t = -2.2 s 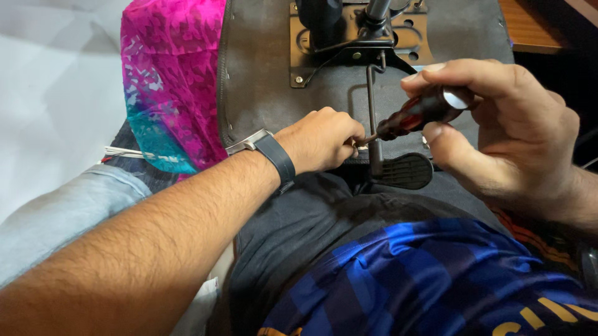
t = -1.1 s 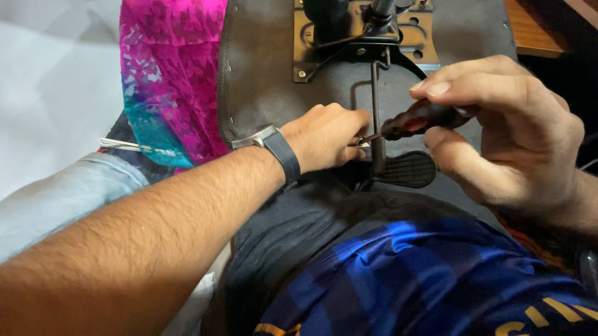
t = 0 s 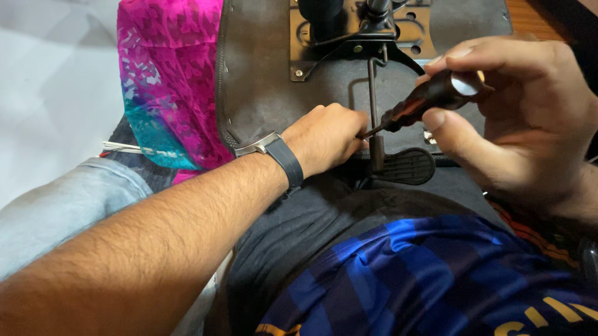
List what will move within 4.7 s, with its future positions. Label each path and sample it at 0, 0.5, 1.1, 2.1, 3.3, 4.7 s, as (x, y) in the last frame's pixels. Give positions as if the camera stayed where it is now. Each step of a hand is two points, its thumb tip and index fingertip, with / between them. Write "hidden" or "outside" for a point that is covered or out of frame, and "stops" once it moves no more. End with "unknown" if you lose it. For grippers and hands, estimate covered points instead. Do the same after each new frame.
left hand: (364, 143)/(359, 136) (366, 145)/(355, 135) (351, 143)/(362, 138) (355, 149)/(362, 140) (351, 146)/(357, 138) (366, 145)/(357, 135)
right hand: (435, 114)/(467, 60) (433, 111)/(466, 55) (438, 91)/(477, 34) (443, 105)/(466, 51) (448, 97)/(485, 44) (427, 113)/(454, 66)

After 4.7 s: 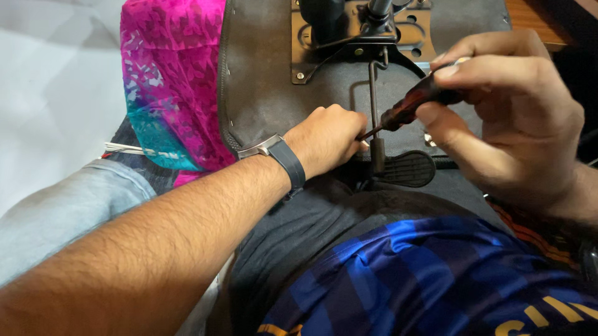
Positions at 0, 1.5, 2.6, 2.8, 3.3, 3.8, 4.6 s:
red and black screwdriver: (417, 101) (421, 101) (417, 103) (421, 99) (412, 112) (414, 116) (413, 111)
left hand: (365, 147)/(356, 137) (362, 154)/(365, 136) (364, 147)/(353, 134) (355, 153)/(355, 138) (350, 150)/(360, 142) (346, 145)/(349, 143) (363, 144)/(349, 134)
right hand: (424, 115)/(450, 70) (433, 108)/(456, 56) (423, 121)/(445, 70) (427, 113)/(460, 55) (416, 135)/(441, 61) (416, 137)/(425, 79) (421, 130)/(436, 71)

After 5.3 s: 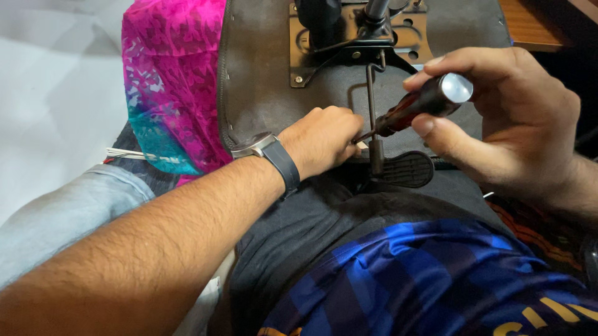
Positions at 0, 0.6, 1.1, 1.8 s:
left hand: (358, 151)/(354, 137) (345, 144)/(353, 135) (356, 145)/(349, 134) (353, 148)/(354, 142)
right hand: (422, 124)/(436, 68) (421, 116)/(436, 57) (421, 117)/(441, 57) (434, 119)/(433, 64)

